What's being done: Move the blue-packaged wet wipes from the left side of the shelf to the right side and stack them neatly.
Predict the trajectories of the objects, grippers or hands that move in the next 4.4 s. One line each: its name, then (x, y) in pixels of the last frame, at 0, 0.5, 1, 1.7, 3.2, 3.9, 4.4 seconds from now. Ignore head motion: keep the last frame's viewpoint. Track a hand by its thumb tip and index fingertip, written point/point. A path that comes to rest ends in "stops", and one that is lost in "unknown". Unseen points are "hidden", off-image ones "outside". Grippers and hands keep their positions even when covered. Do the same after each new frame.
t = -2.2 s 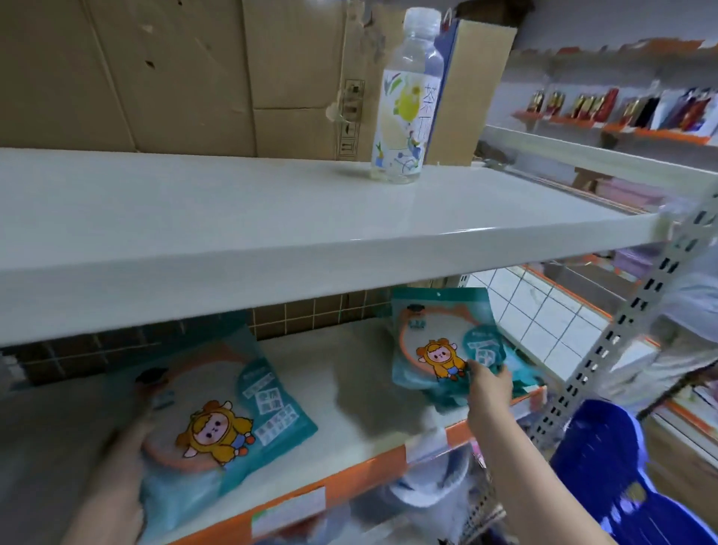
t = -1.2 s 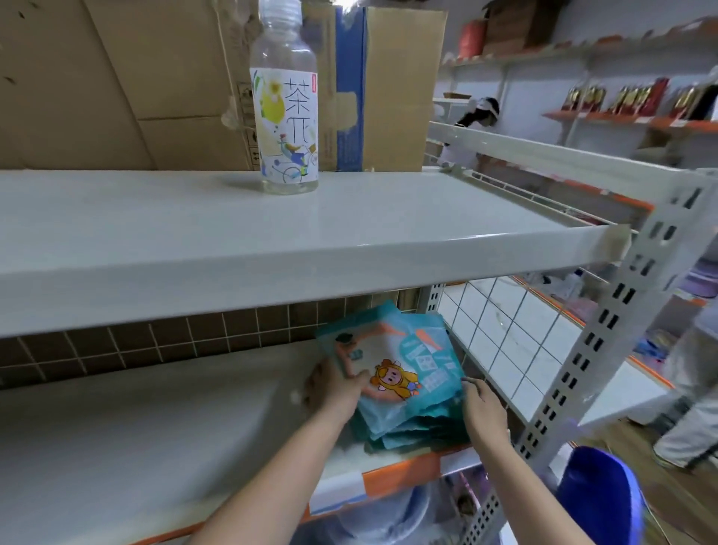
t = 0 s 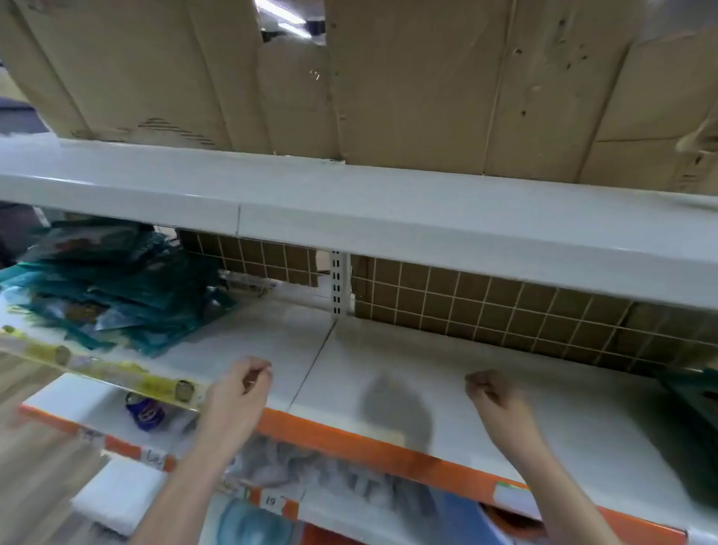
teal wet wipes pack with cartoon: (90, 239) (90, 239) (90, 239) (90, 239) (89, 276) (45, 270) (120, 305)
teal wet wipes pack with orange ring: hidden (175, 272) (175, 272) (175, 272) (162, 269) (182, 266) (221, 306)
left hand: (266, 372)/(275, 368) (65, 375)/(72, 373) (17, 332)/(29, 331) outside (30, 265)/(44, 272) outside (63, 294)/(71, 293)
right hand: (470, 386)/(464, 382) (289, 367)/(285, 367) (219, 318)/(220, 322) (113, 273)/(124, 282) (98, 280)/(137, 259) (138, 275)/(157, 277) (179, 328)/(185, 328)

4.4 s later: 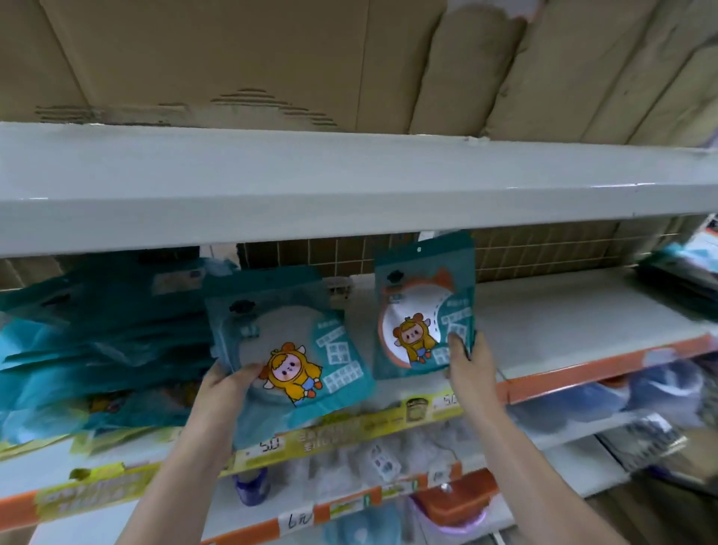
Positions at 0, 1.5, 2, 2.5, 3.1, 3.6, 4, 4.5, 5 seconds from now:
teal wet wipes pack with cartoon: (286, 351) hidden hidden outside outside outside outside hidden hidden
teal wet wipes pack with orange ring: (424, 306) (663, 317) outside outside outside hidden hidden hidden hidden
right hand: (452, 335)/(449, 335) (707, 338)/(699, 335) outside outside outside outside (682, 289)/(678, 288) (568, 338)/(568, 341) (480, 328)/(476, 332)

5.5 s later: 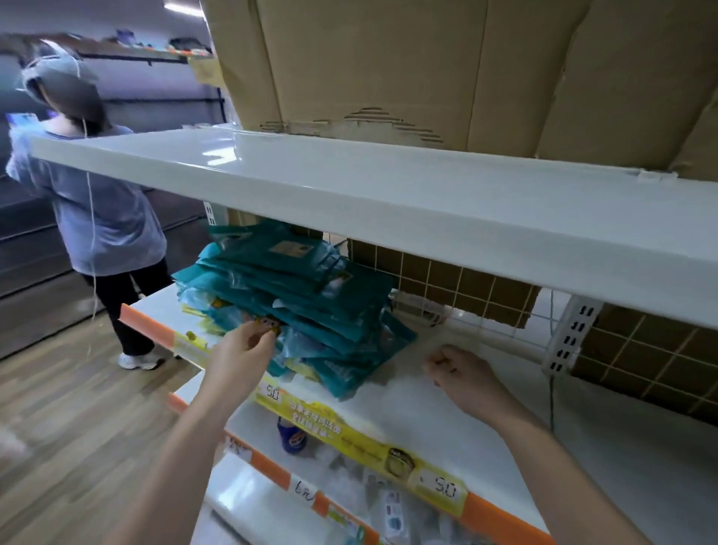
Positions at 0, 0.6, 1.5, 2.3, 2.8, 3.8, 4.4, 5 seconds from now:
teal wet wipes pack with orange ring: (280, 252) (280, 252) (296, 270) (299, 275) (320, 284) (368, 332) (515, 456) outside
teal wet wipes pack with yellow ring: hidden hidden hidden hidden hidden (441, 378) (696, 543) outside
left hand: (271, 331)/(275, 337) (211, 267)/(216, 265) (240, 279)/(240, 250) (242, 272)/(245, 257) (295, 283)/(298, 295) (341, 316)/(343, 300) (487, 432)/(485, 424) outside
right hand: (427, 361)/(424, 365) (289, 262)/(306, 272) (286, 310)/(311, 292) (309, 323)/(323, 307) (349, 281)/(349, 279) (462, 412)/(450, 402) outside outside

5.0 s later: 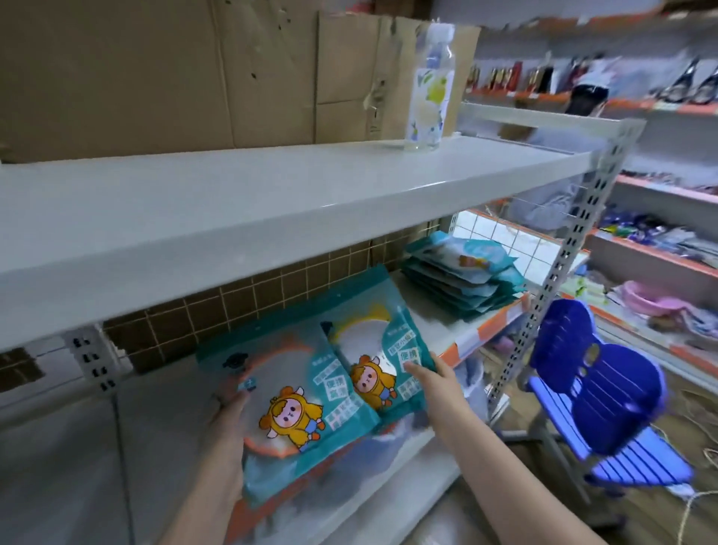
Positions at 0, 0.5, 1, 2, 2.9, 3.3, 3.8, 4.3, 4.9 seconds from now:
teal wet wipes pack with orange ring: (286, 399) (331, 349) (400, 298) (488, 238) hidden hidden hidden hidden hidden
teal wet wipes pack with yellow ring: (374, 345) (445, 276) (475, 245) hidden hidden hidden hidden hidden hidden
left hand: (247, 386)/(247, 389) (306, 334)/(299, 329) (377, 295)/(371, 291) (453, 257)/(448, 266) (60, 506)/(76, 517) outside outside unknown
right hand: (407, 364)/(409, 353) (480, 285)/(479, 285) (498, 252)/(509, 246) (517, 256)/(513, 253) (313, 346)/(306, 342) (141, 461)/(135, 463) outside outside outside

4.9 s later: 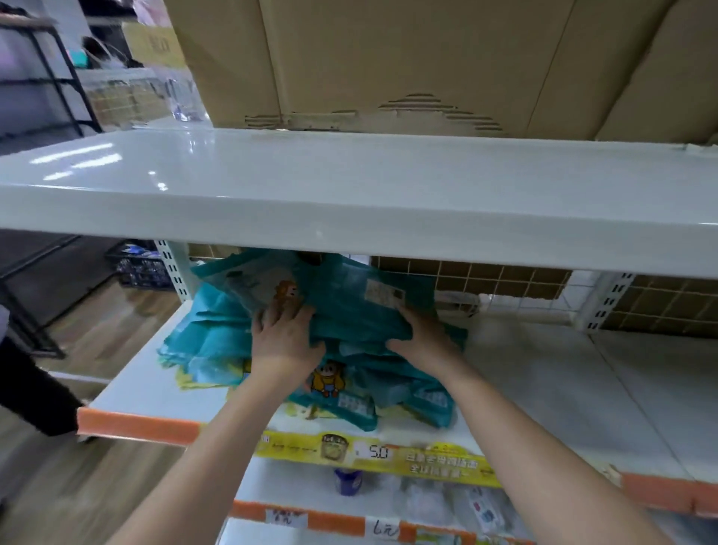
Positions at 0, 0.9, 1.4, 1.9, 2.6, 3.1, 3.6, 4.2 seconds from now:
teal wet wipes pack with orange ring: hidden hidden (381, 310) (380, 351) (561, 411) outside outside outside
teal wet wipes pack with yellow ring: (361, 297) (400, 300) (483, 308) (500, 335) (689, 420) outside outside outside
left hand: (324, 335)/(311, 299) (344, 322)/(344, 310) (323, 265)/(319, 273) (340, 326)/(330, 325) (515, 386)/(515, 374) (676, 407)/(663, 399) outside outside
right hand: (380, 341)/(392, 300) (442, 328)/(436, 306) (509, 304)/(504, 305) (536, 347)/(536, 351) outside outside outside outside

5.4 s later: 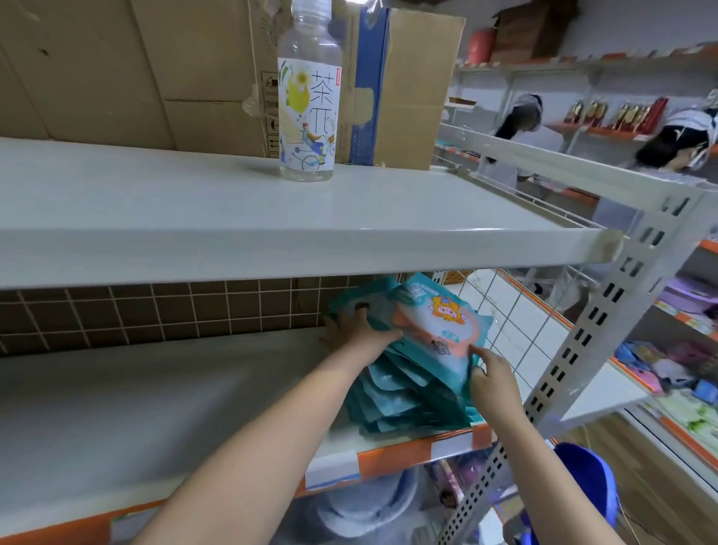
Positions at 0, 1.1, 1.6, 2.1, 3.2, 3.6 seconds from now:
left hand: (404, 329)/(366, 306) outside unknown
right hand: (477, 371)/(467, 345) (80, 438)/(65, 438) outside outside outside outside

